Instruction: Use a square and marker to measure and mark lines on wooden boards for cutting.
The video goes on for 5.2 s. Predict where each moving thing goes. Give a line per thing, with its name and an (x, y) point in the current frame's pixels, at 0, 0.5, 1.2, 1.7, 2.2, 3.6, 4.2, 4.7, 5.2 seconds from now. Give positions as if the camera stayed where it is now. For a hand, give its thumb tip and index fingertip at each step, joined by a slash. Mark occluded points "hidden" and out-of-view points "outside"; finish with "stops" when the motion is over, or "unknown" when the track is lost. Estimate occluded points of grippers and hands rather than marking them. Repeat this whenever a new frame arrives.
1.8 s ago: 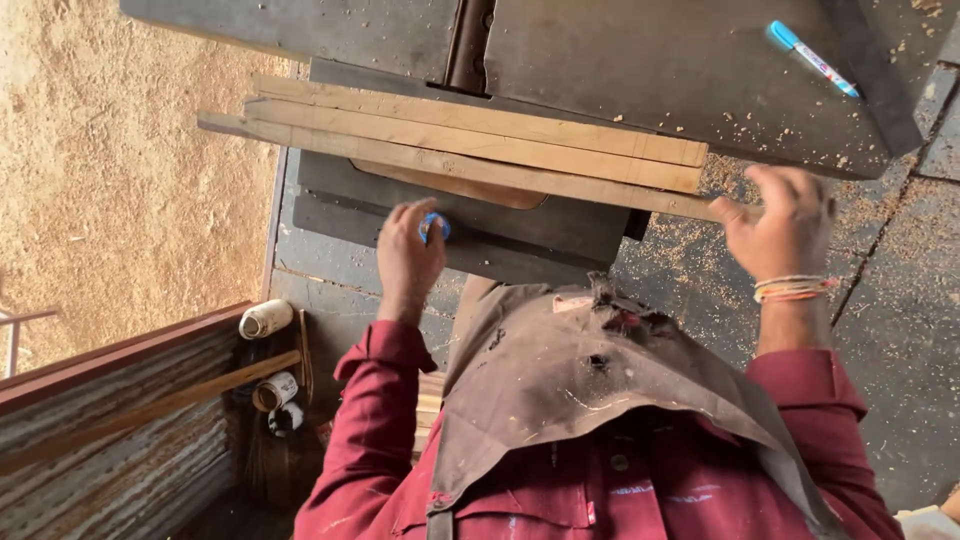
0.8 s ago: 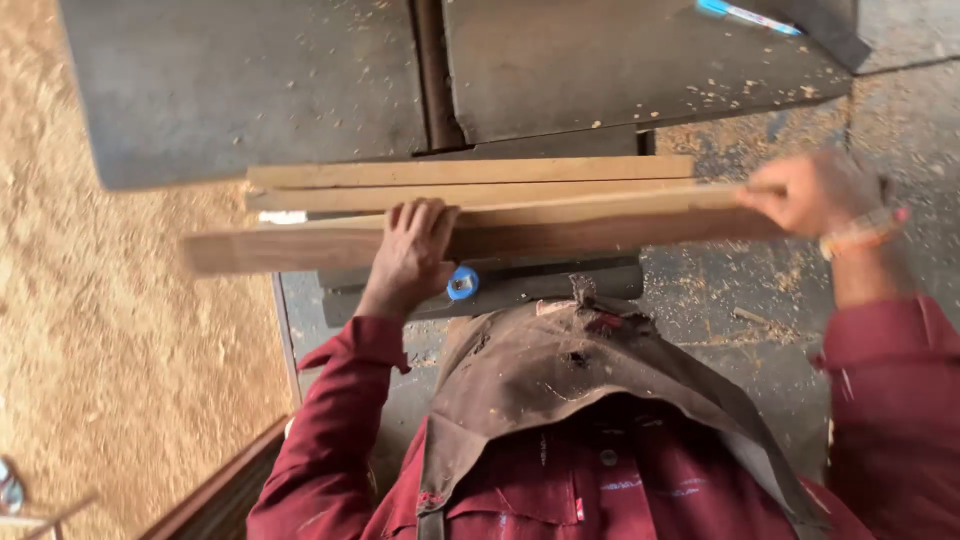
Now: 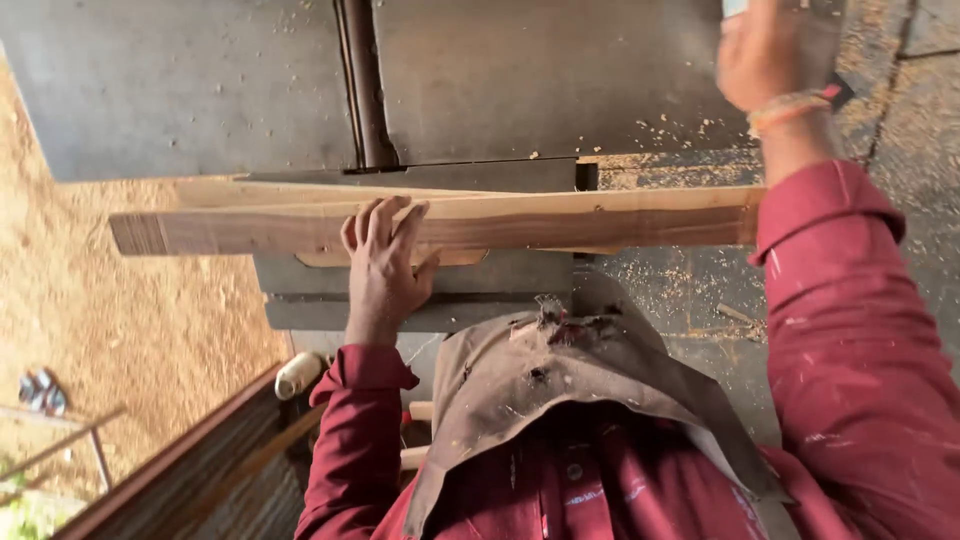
long two-tone wooden board: (458, 225) (471, 223) (457, 212) (507, 251) (530, 260) (526, 271) (510, 272) (513, 269) (524, 263)
dark metal try square: (830, 83) (768, 32) (654, 78) (546, 206) (573, 166) (583, 158) (575, 164) stops
blue and white marker pen: (735, 8) (782, 61) (750, 217) (579, 327) (603, 236) (610, 221) (586, 226) (601, 208) (615, 244)
left hand: (435, 254)/(418, 202) (445, 242)/(443, 207) (458, 210)/(444, 150) (503, 220)/(501, 161) (530, 217)/(548, 165) (532, 215)/(546, 164) (526, 216)/(545, 169) (521, 216)/(541, 169) (525, 212)/(538, 163)
right hand: (743, 35)/(755, 21) (770, 53)/(793, 43) (744, 201)/(728, 196) (559, 321)/(560, 329) (556, 254)/(602, 245) (584, 252)/(604, 236) (551, 248)/(580, 232) (579, 240)/(605, 213) (591, 274)/(606, 253)

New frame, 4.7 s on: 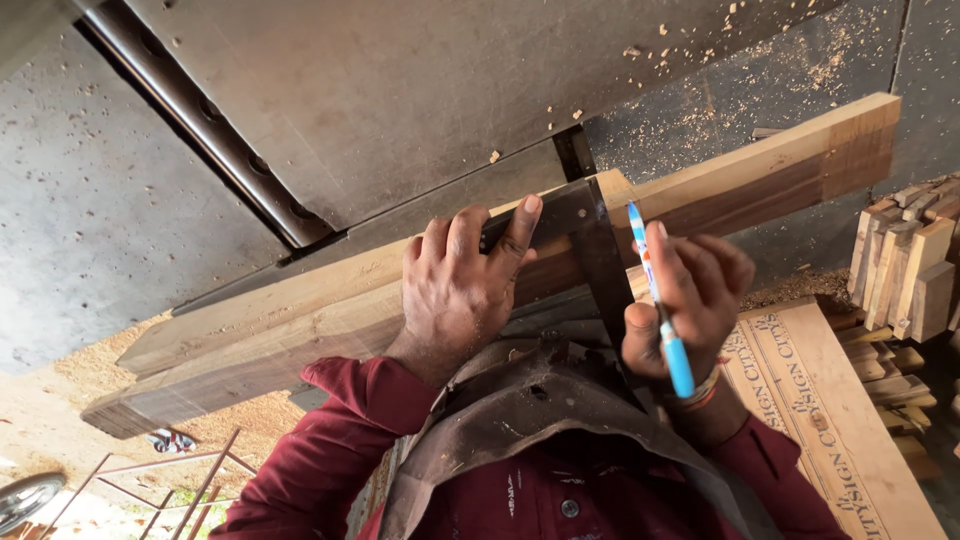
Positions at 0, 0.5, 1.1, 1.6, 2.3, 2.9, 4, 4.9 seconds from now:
long two-tone wooden board: (537, 273) (547, 266) (524, 273) (523, 276) (524, 274) (522, 279) (498, 283) (485, 258)
dark metal try square: (591, 240) (598, 237) (565, 241) (563, 246) (570, 251) (557, 247) (549, 263) (538, 251)
blue and white marker pen: (658, 297) (691, 325) (608, 301) (607, 305) (684, 365) (593, 301) (776, 217) (743, 193)
left hand: (531, 252)/(537, 196) (534, 248)/(530, 190) (512, 255)/(504, 199) (508, 257)/(503, 201) (512, 256)/(505, 201) (507, 260)/(500, 206) (498, 262)/(488, 213) (483, 262)/(470, 196)
right hand: (624, 292)/(645, 228) (650, 314)/(659, 272) (556, 287)/(594, 259) (562, 288)/(595, 262) (644, 331)/(635, 302) (551, 286)/(575, 259) (710, 229)/(720, 191) (716, 211)/(698, 175)

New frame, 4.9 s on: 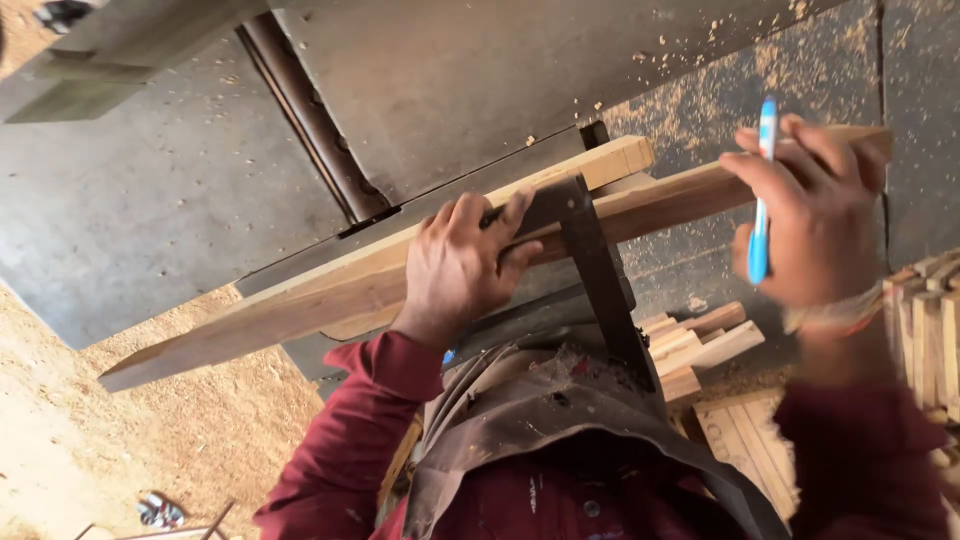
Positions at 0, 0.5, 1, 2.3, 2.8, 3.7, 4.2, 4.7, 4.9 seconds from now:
long two-tone wooden board: (537, 245) (545, 226) (550, 221) (576, 210) (582, 213) (437, 252) (442, 250) (91, 397) (176, 193)
dark metal try square: (585, 237) (582, 212) (585, 212) (618, 196) (623, 199) (626, 219) (754, 171) (891, 284) (875, 270)
blue and white marker pen: (763, 187) (620, 261) (621, 266) (672, 247) (661, 242) (713, 286) (750, 293) (915, 283) outside
left hand: (536, 248)/(529, 187) (538, 237)/(540, 175) (544, 233)/(545, 170) (569, 223)/(578, 159) (572, 224)/(586, 163) (571, 204)/(580, 150) (495, 243)/(447, 188) (27, 340)/outside outside
right hand: (741, 206)/(723, 173) (564, 251)/(600, 229) (567, 253)/(601, 233) (631, 250)/(657, 226) (607, 228)/(639, 216) (671, 260)/(675, 243) (698, 265)/(712, 260) outside (955, 234)/outside

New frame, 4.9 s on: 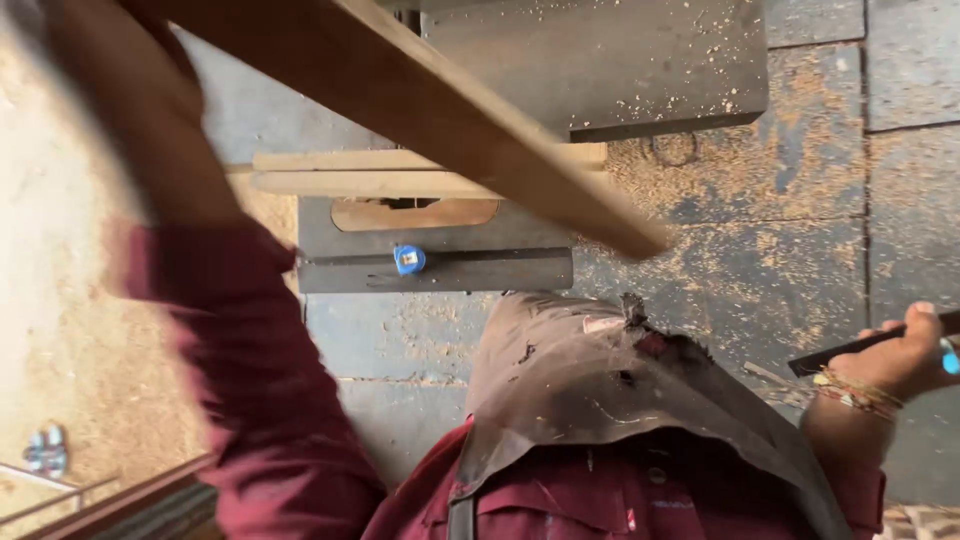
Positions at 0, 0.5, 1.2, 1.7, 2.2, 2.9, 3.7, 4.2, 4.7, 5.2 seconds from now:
long two-tone wooden board: (375, 83) (427, 200) (478, 221) (496, 188) (498, 180) (496, 182) (495, 175) stops
dark metal try square: (862, 345) (808, 344) (844, 208) (820, 172) (769, 175) (668, 173) (648, 167) (647, 167) (644, 164) (628, 167)
blue and white marker pen: (950, 357) (887, 332) (798, 296) (776, 253) (751, 258) (679, 242) (752, 225) (710, 180) (703, 180) (723, 172)
left hand: (203, 52)/(206, 62) (328, 197)/(350, 212) (381, 192)/(386, 214) (494, 203)/(470, 178) (500, 217)/(489, 159) (628, 152)/(638, 111) (617, 137)/(620, 103) (614, 138)/(614, 106) (612, 135)/(609, 104) (610, 138)/(594, 107)
right hand: (924, 313)/(934, 322) (813, 296)/(816, 284) (765, 254)/(781, 257) (748, 216)/(760, 224) (716, 231)/(727, 242) (654, 225)/(658, 226) (745, 198)/(730, 187) (699, 162)/(691, 152) (691, 162)/(682, 160) (706, 162)/(723, 138)

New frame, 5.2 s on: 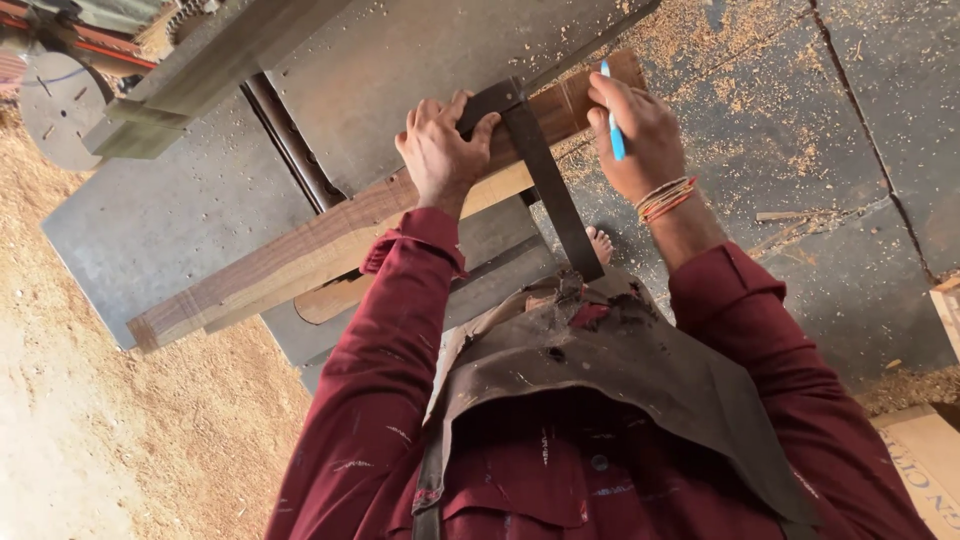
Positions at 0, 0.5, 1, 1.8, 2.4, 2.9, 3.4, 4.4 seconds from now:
dark metal try square: (528, 138) (529, 135) (530, 134) (503, 151) (515, 143) (513, 142) (503, 151) (508, 150)
blue and white marker pen: (612, 111) (613, 103) (575, 107) (617, 106) (616, 101) (544, 139) (594, 153) (571, 152)
left hand: (496, 118)/(469, 95) (494, 115)/(469, 88) (495, 116)/(469, 88) (467, 137)/(443, 106) (472, 130)/(462, 95) (472, 130)/(458, 96) (474, 133)/(443, 106) (473, 132)/(452, 104)
right hand: (592, 108)/(596, 77) (595, 100)/(599, 74) (549, 102)/(548, 85) (597, 103)/(601, 72) (597, 93)/(600, 68) (525, 137)/(523, 123) (571, 146)/(570, 122) (546, 146)/(542, 120)

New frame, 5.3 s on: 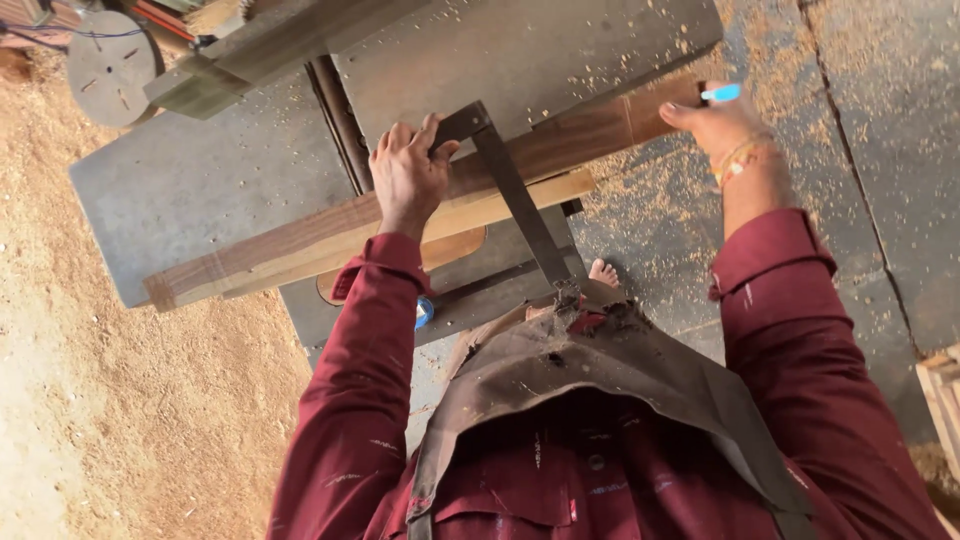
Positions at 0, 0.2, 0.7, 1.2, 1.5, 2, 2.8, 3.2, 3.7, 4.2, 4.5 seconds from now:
long two-tone wooden board: (447, 187) (443, 190) (432, 209) (436, 206) (439, 203) (435, 201) (449, 196) (446, 198) (446, 196) (439, 199) (431, 216)
dark metal try square: (497, 158) (490, 147) (558, 161) (564, 159) (564, 159) (562, 158) (593, 144) (591, 143) (590, 143) (595, 144) (616, 143)
blue and white marker pen: (720, 94) (720, 87) (719, 88) (721, 87) (627, 132) (673, 113) (667, 119) (665, 111) (656, 114) (653, 201) (659, 226)
left hand: (459, 146)/(438, 115) (454, 143)/(428, 113) (519, 152)/(502, 113) (520, 147)/(519, 109) (521, 146)/(517, 110) (518, 146)/(515, 109) (551, 130)/(548, 94) (550, 132)/(547, 95) (550, 130)/(546, 94) (551, 129)/(546, 92) (509, 191)/(495, 142)
right hand: (663, 111)/(691, 97) (668, 109)/(681, 78) (667, 109)/(689, 75) (683, 82)/(702, 54) (609, 118)/(604, 104) (647, 117)/(654, 93) (650, 112)/(653, 85) (648, 107)/(655, 80) (635, 101)/(638, 77) (630, 181)/(633, 159) (618, 228)/(635, 201)

